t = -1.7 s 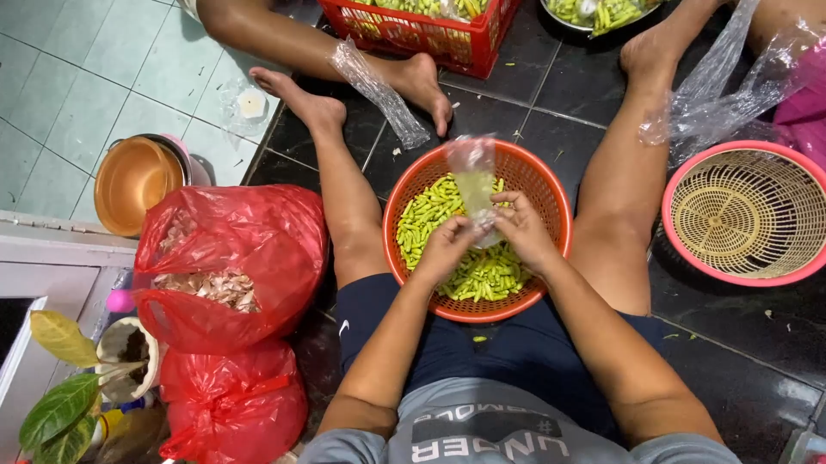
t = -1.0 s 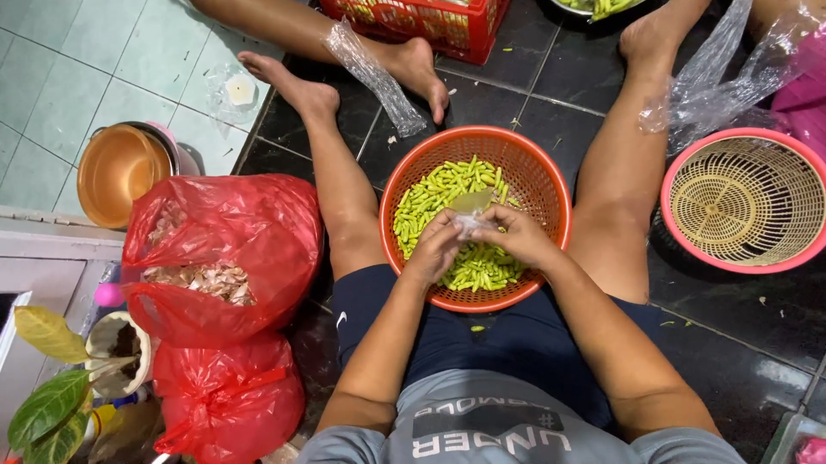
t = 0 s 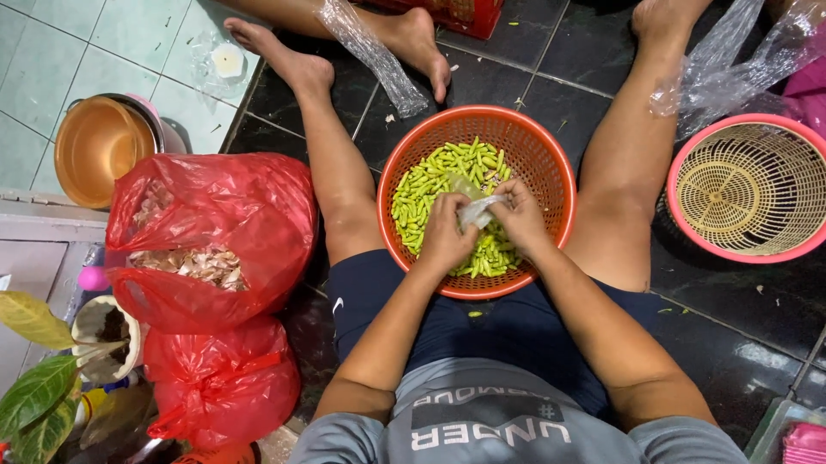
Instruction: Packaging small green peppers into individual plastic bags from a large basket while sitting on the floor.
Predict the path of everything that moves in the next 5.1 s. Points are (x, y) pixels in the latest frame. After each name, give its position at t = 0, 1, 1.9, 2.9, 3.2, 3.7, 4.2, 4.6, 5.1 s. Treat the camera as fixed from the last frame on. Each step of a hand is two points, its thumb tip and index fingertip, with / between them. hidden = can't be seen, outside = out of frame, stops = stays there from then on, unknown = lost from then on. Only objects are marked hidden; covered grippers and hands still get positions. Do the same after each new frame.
clear plastic bag: (475, 209) (466, 216) (448, 218) (458, 216) (459, 216) (457, 214) (451, 218) (444, 217) (437, 205)
handful of green peppers: hidden hidden hidden hidden hidden (501, 203) (445, 214) hidden hidden
left hand: (469, 228)/(467, 205) (458, 219)/(457, 212) (465, 229)/(443, 195) (474, 232)/(451, 196) (474, 232)/(451, 196) (472, 230)/(448, 194) (473, 230)/(449, 197) (470, 226)/(443, 195) (456, 210)/(427, 187)
right hand: (489, 203)/(494, 190) (477, 229)/(466, 224) (481, 214)/(502, 179) (468, 259)/(482, 217) (473, 259)/(482, 223) (502, 213)/(492, 197) (457, 219)/(441, 206) (434, 215)/(429, 216) (462, 266)/(484, 212)

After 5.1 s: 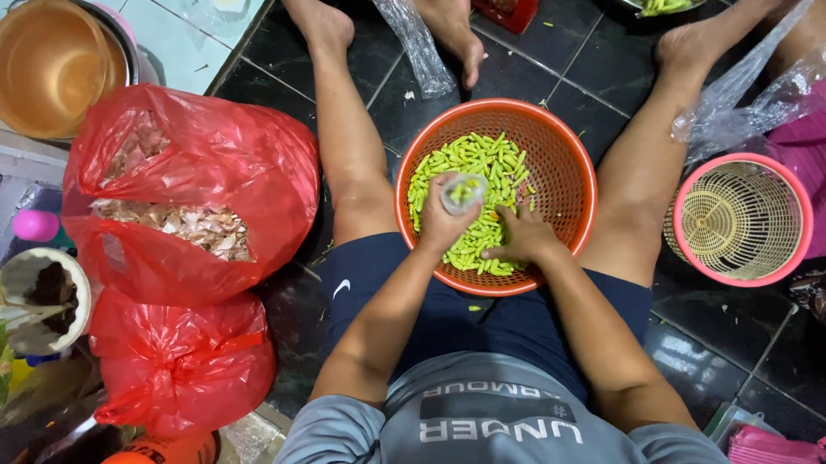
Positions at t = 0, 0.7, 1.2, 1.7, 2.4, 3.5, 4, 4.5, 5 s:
clear plastic bag: (463, 195) (465, 196) (474, 202) (469, 203) (475, 202) (478, 207) stops
handful of green peppers: hidden hidden (510, 192) (475, 193) (476, 203) hidden hidden hidden hidden
left hand: (483, 203)/(454, 174) (486, 208)/(460, 174) (490, 218)/(470, 178) (491, 215)/(466, 180) (492, 222)/(469, 178) (467, 203)/(466, 192) (467, 202)/(468, 193) (468, 204)/(467, 195) (463, 194)/(461, 188)
right hand: (476, 260)/(499, 208) (491, 240)/(495, 219) (501, 194)/(494, 182) (466, 185)/(463, 172) (490, 198)/(493, 183) (498, 208)/(488, 195) (472, 306)/(474, 308) (471, 301)/(473, 303) (477, 299)/(470, 299)

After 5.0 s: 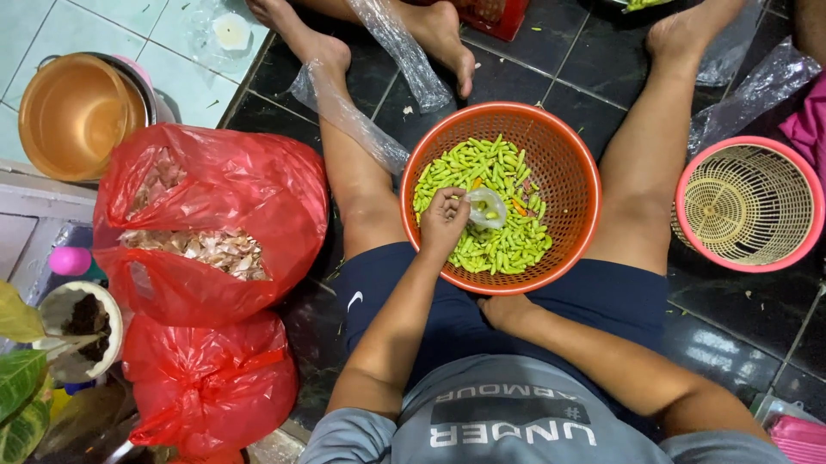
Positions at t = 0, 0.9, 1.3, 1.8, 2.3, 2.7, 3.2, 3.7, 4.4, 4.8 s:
handful of green peppers: hidden hidden hidden hidden hidden hidden (533, 223) (488, 201) hidden hidden
left hand: (465, 201)/(463, 195) (469, 203)/(465, 199) (484, 219)/(482, 212) (471, 208)/(470, 206) (472, 208)/(471, 205) (472, 207)/(470, 203) (469, 207)/(467, 204) (470, 206)/(467, 202) (465, 201)/(462, 198) (465, 205)/(459, 196)
right hand: (490, 304)/(483, 304) (508, 220)/(503, 216) (507, 210)/(502, 205) (488, 277)/(509, 231) (502, 246)/(510, 224) (492, 257)/(496, 234) (538, 231)/(526, 215) (497, 216)/(485, 209) (494, 209)/(484, 224) (502, 204)/(503, 197)

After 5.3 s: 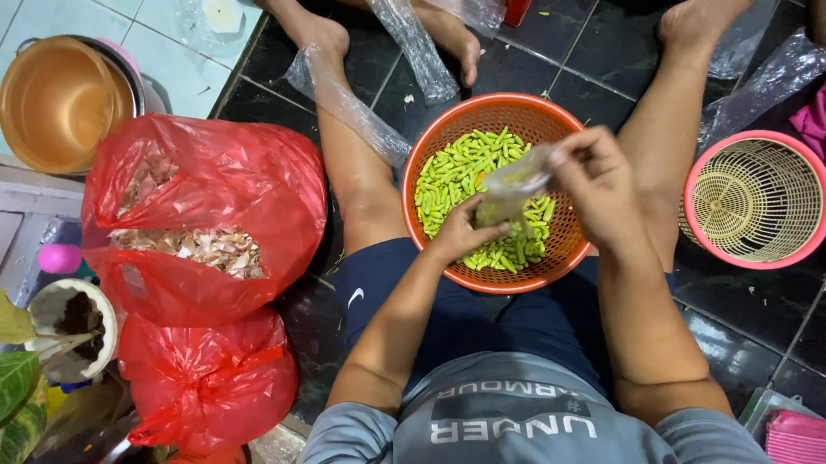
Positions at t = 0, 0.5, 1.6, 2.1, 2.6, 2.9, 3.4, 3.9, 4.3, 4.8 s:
clear plastic bag: (516, 184) (544, 187) (518, 236) (494, 196) (503, 242) (491, 254) (492, 257) (499, 248) (491, 254) (491, 242)
left hand: (512, 232)/(505, 200) (512, 242)/(506, 219) (487, 201)/(510, 214) (465, 203)/(468, 227) (499, 262)/(510, 215) (470, 224)/(445, 194) (481, 243)/(467, 191) (495, 236)/(499, 216) (480, 244)/(476, 221) (482, 234)/(484, 206)
right hand: (554, 154)/(559, 149) (608, 120)/(614, 123) (487, 211)/(478, 226) (502, 207)/(490, 210) (485, 230)/(488, 231) (486, 241)/(487, 231) (489, 243)/(505, 196) (489, 231)/(498, 226) (493, 256)/(489, 239) (494, 246)/(499, 208)

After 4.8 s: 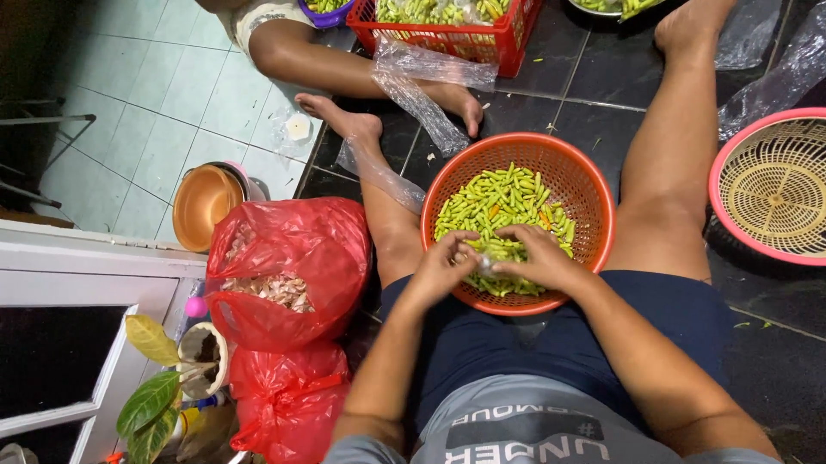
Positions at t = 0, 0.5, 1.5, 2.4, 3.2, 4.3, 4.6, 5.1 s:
clear plastic bag: (490, 268) (372, 1) hidden hidden hidden hidden hidden hidden
clear plastic bag: (379, 177) (379, 177) (434, 189) (500, 197) (501, 217) (494, 243) stops
left hand: (478, 261)/(477, 236) (337, 53)/(297, 18) (460, 232)/(463, 223) (479, 244)/(478, 239) (508, 267)/(503, 259) (482, 250)/(474, 245) (489, 259)/(480, 244) (493, 265)/(492, 248)
right hand: (494, 271)/(499, 237) (507, 258)/(507, 240) (486, 253)/(496, 212) (508, 250)/(497, 242) (517, 240)/(510, 222) (493, 266)/(497, 259) (499, 259)/(506, 246) (503, 257)/(500, 234)

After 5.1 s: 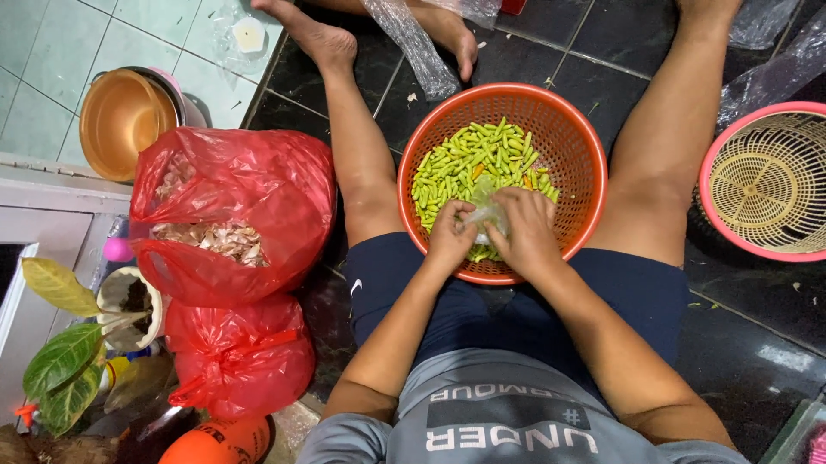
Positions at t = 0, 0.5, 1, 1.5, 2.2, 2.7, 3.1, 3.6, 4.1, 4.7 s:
clear plastic bag: (484, 214) (492, 233) (459, 211) (445, 196) (461, 201) (455, 202) (453, 201) (450, 194) (447, 200) (453, 203)
handful of green peppers: hidden hidden hidden hidden (509, 175) (457, 200) (442, 203) hidden hidden hidden
handful of green peppers: hidden hidden hidden hidden hidden hidden hidden hidden (522, 201) (457, 201)
left hand: (473, 229)/(475, 210) (499, 272)/(498, 198) (481, 224)/(452, 175) (468, 204)/(431, 162) (484, 211)/(444, 161) (480, 213)/(439, 160) (476, 216)/(434, 161) (471, 199)/(440, 165) (462, 196)/(445, 175) (475, 218)/(450, 168)
right hand: (489, 224)/(491, 199) (496, 242)/(500, 220) (496, 165)/(493, 152) (473, 156)/(494, 127) (510, 184)/(505, 168) (463, 216)/(454, 194) (447, 191)/(420, 193) (480, 229)/(505, 180) (510, 213)/(517, 195) (472, 208)/(459, 190)

